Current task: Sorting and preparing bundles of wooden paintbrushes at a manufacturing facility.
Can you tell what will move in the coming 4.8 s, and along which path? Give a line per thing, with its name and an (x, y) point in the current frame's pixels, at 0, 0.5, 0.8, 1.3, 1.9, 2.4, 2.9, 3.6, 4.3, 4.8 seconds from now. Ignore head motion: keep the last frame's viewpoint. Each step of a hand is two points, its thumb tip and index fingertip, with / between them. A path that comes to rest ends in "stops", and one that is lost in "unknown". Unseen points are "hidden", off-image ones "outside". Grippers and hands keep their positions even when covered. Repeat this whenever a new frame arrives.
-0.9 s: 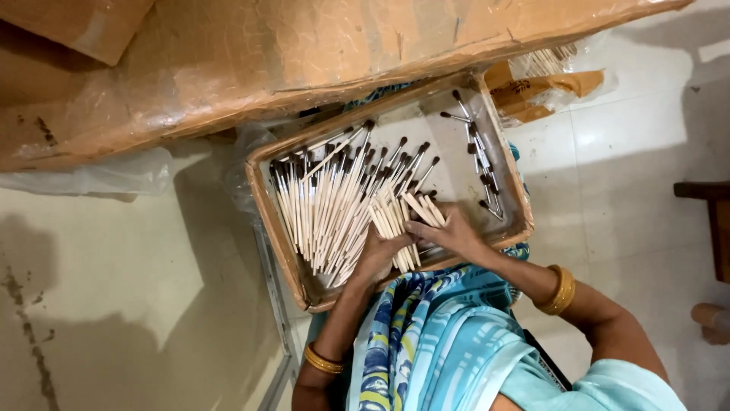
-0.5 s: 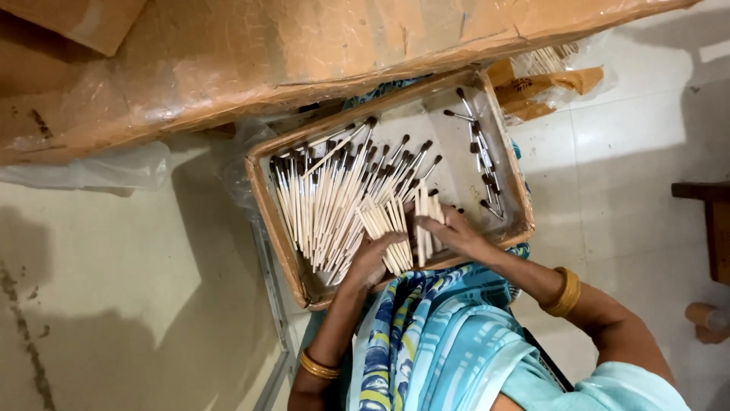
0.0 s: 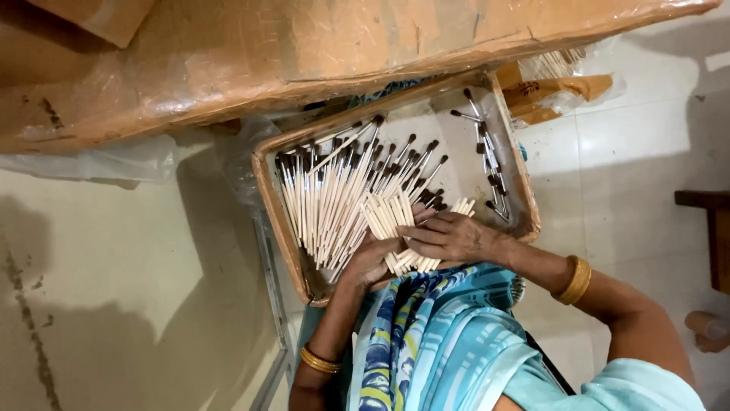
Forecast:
bundle of wooden brush handles: (439, 236) (437, 210) (427, 215) (438, 221) (437, 213) (447, 218) (438, 249) (441, 237) (424, 229) (458, 24)
left hand: (405, 240)/(420, 208) (412, 239)/(415, 203) (407, 240)/(411, 221) (406, 240)/(415, 210) (412, 239)/(414, 205) (401, 235)/(410, 212) (402, 235)/(423, 199) (405, 241)/(420, 199) (402, 183)/(431, 173) (476, 99)/(415, 1)
right hand: (435, 262)/(409, 239) (421, 215)/(421, 207) (415, 222)/(413, 206) (425, 231)/(418, 215) (421, 228)/(419, 211) (434, 229)/(432, 222) (430, 256)/(415, 253) (426, 238)/(412, 230) (416, 234)/(394, 227) (432, 56)/(433, 21)

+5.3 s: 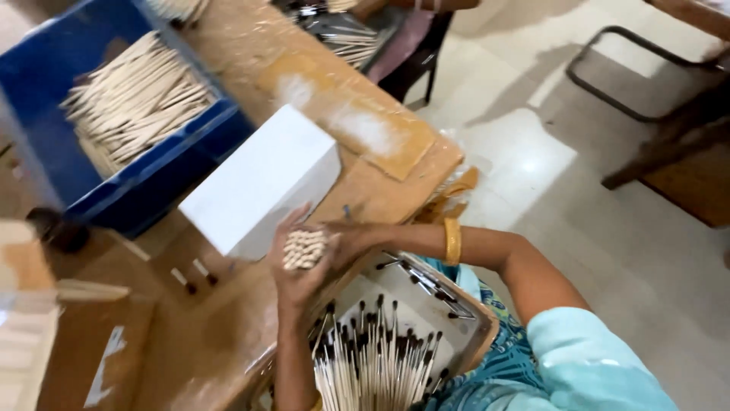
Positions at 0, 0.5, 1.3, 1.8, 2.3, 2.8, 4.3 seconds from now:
bundle of wooden brush handles: (305, 249) (313, 301) (324, 218) (290, 126) (268, 131) (275, 124) (379, 299)
white box cover: (262, 183) (262, 183) (268, 171) (178, 155) (162, 164) (203, 145) (255, 185)
left hand: (334, 240)/(298, 204) (313, 289)/(315, 261) (258, 234)/(200, 198) (150, 244)/(155, 225) (133, 248)/(149, 228) (149, 224)/(151, 205) (358, 300)/(396, 284)
right hand: (314, 271)/(283, 234) (360, 369)/(356, 367) (301, 223)/(314, 220) (269, 101)/(287, 102) (240, 124)/(258, 121) (248, 104)/(263, 109) (398, 358)/(398, 346)

